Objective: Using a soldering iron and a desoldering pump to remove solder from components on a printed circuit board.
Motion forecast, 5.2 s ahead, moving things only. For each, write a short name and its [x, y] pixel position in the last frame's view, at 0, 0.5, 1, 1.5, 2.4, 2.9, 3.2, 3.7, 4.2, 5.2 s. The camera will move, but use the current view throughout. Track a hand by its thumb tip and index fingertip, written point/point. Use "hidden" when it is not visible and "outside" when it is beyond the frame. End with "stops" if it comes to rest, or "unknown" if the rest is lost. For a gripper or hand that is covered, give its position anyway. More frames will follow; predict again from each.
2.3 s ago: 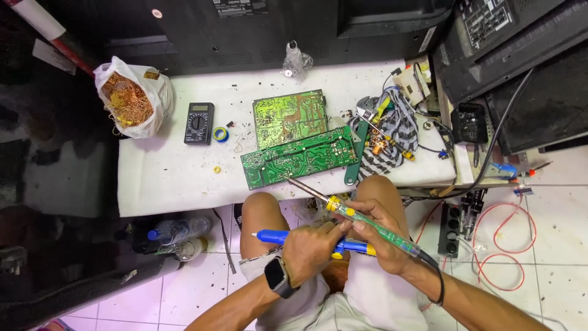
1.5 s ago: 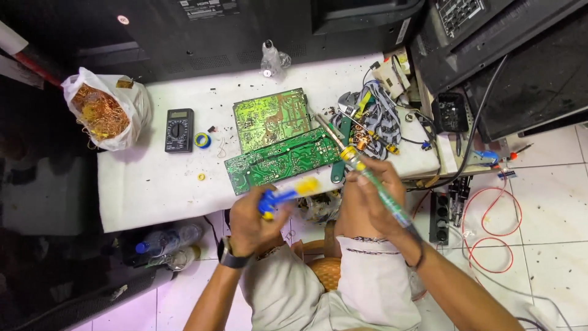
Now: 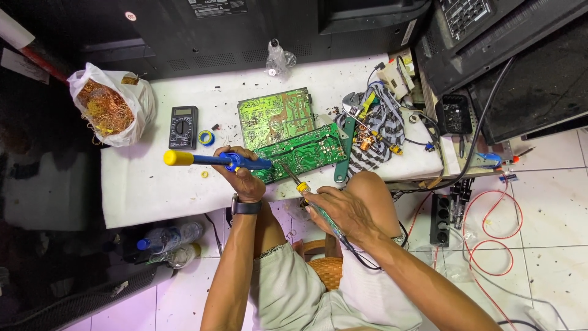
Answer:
green and yellow soldering iron: [314, 204] [314, 203] [313, 201] [314, 201] [315, 202] [331, 209] [326, 207] [342, 189] [343, 188] [339, 192]
blue and yellow desoldering pump: [230, 162] [230, 162] [231, 162] [233, 162] [244, 147] [252, 176] [223, 167] [251, 187] [279, 227] [298, 228]
left hand: [241, 171]/[227, 147] [242, 171]/[229, 148] [245, 171]/[231, 149] [247, 172]/[232, 149] [256, 158]/[245, 134] [274, 185]/[254, 158] [246, 172]/[223, 157] [254, 193]/[250, 179] [280, 221]/[287, 214] [328, 222]/[331, 218]
right hand: [313, 208]/[304, 198] [312, 208]/[304, 198] [312, 205]/[303, 194] [312, 204]/[304, 195] [312, 205]/[305, 195] [327, 213]/[322, 202] [320, 211]/[318, 200] [336, 193]/[335, 177] [341, 192]/[331, 179] [335, 196]/[328, 185]

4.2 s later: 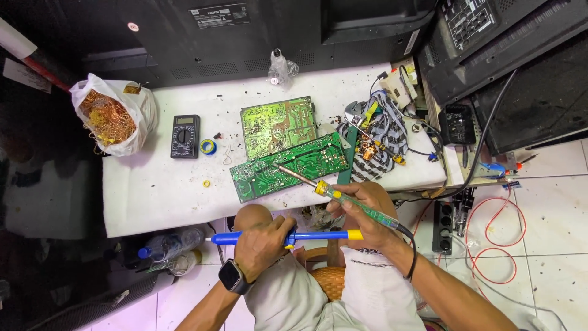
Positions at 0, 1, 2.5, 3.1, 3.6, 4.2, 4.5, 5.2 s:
green and yellow soldering iron: [345, 200] [341, 204] [320, 206] [315, 206] [313, 205] [317, 200] [320, 195] [317, 194]
blue and yellow desoldering pump: [281, 237] [299, 239] [199, 174] [227, 178] stops
left hand: [282, 231]/[289, 225] [330, 233]/[333, 230] [207, 156]/[202, 157] [240, 158]/[231, 163] [243, 160]/[233, 166] [237, 159]/[229, 166] stops
right hand: [344, 204]/[334, 190] [338, 209]/[331, 197] [316, 209]/[310, 199] [311, 207]/[304, 199] [310, 207]/[303, 198] [311, 202]/[305, 192] [312, 197]/[304, 186] [310, 200]/[303, 186]

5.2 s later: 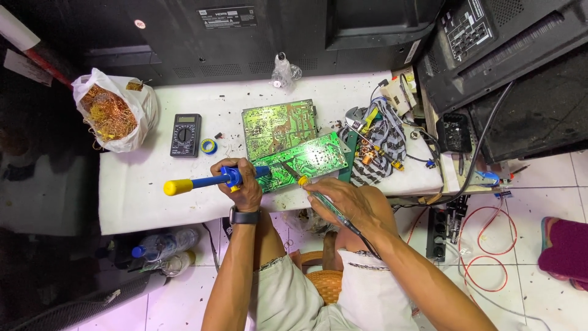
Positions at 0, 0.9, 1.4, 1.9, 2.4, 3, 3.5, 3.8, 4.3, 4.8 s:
green and yellow soldering iron: [319, 196] [329, 179] [330, 179] [330, 179] [330, 180] [333, 179] [333, 180] [332, 183] [331, 185] [326, 189]
right hand: [311, 202]/[305, 188] [319, 184]/[317, 174] [319, 182]/[315, 174] [321, 179]/[315, 171] [320, 181]/[316, 173] [323, 180]/[320, 173] [322, 181]/[318, 173] [325, 185]/[322, 179] [323, 193]/[319, 183] [323, 195]/[316, 185]

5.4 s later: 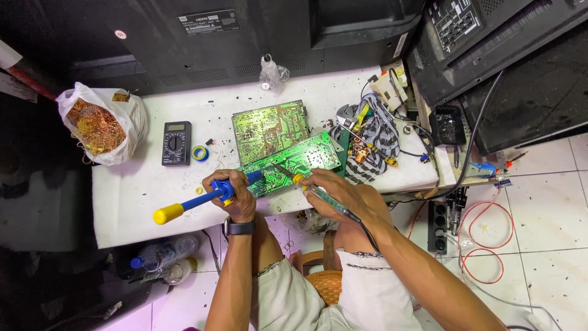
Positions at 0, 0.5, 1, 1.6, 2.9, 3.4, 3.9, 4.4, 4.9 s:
green and yellow soldering iron: [315, 191] [318, 186] [318, 185] [315, 189] [316, 192] [316, 196] [346, 188] [347, 183] [351, 181]
blue and yellow desoldering pump: [220, 191] [220, 192] [216, 194] [216, 194] [234, 133] [239, 140] [204, 143] [221, 161] [220, 163]
long dark green circuit board: [286, 166] [286, 166] [286, 166] [286, 166] [286, 166] [286, 166] [286, 166] [286, 166] [285, 178]
left hand: [232, 171]/[224, 178] [232, 170]/[225, 178] [229, 173]/[223, 181] [229, 174]/[223, 181] [236, 141]/[233, 122] [246, 150]/[242, 130] [222, 145]/[207, 135] [244, 156]/[225, 140] [270, 181]/[255, 175]
right hand: [307, 196]/[304, 185] [312, 189]/[308, 183] [311, 187]/[307, 181] [310, 198]/[308, 191] [309, 197]/[307, 189] [310, 199]/[307, 192] [336, 191]/[330, 179] [332, 179]/[330, 168] [339, 177]/[337, 166]

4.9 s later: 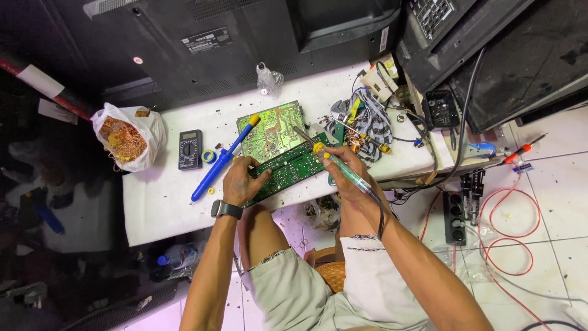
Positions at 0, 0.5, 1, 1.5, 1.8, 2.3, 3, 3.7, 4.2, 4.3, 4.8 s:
green and yellow soldering iron: [335, 163] [335, 163] [331, 166] [318, 179] [311, 185] [330, 166] [350, 217] [348, 172] [323, 167] [321, 166] [317, 165]
blue and yellow desoldering pump: [223, 160] [223, 160] [223, 160] [223, 158] [220, 158] [219, 166] [302, 254] [294, 219] [203, 165] [200, 160] [218, 162]
left hand: [269, 173]/[256, 169] [271, 170]/[255, 169] [271, 167]/[259, 164] [235, 158]/[225, 150] [238, 167]/[224, 156] [220, 177]/[212, 167] [326, 283]/[300, 248] [304, 236]/[288, 219] [203, 173]/[204, 158] [203, 168]/[200, 151] [226, 168]/[221, 151]
right hand: [323, 159]/[322, 150] [323, 160]/[323, 152] [320, 164]/[319, 156] [310, 177]/[305, 170] [307, 189]/[303, 180] [318, 164]/[317, 153] [345, 223]/[338, 207] [344, 176]/[337, 165] [309, 167]/[306, 161] stops

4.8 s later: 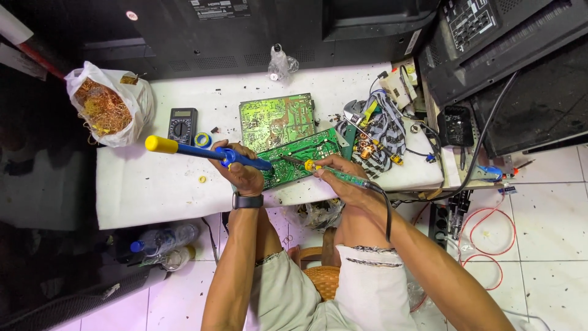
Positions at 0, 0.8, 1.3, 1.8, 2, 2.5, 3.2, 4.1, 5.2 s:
green and yellow soldering iron: [332, 172] [332, 171] [332, 169] [321, 153] [320, 154] [322, 146] [324, 142] [320, 142] [323, 184]
blue and yellow desoldering pump: [223, 156] [226, 164] [226, 164] [225, 166] [228, 166] [223, 165] [226, 166] [224, 167] [228, 170]
left hand: [232, 165]/[225, 142] [238, 175]/[228, 149] [239, 176]/[230, 149] [238, 178]/[229, 150] [242, 177]/[230, 150] [234, 177]/[226, 150] [236, 177]/[227, 150] [236, 178]/[226, 151] [242, 181]/[230, 153]
right hand: [321, 169]/[316, 162] [320, 168]/[314, 163] [319, 166]/[313, 159] [308, 152]/[305, 148] [307, 156]/[302, 152] [311, 149]/[305, 146] [313, 146]/[308, 143] [309, 149]/[302, 144] [317, 183]/[309, 176]

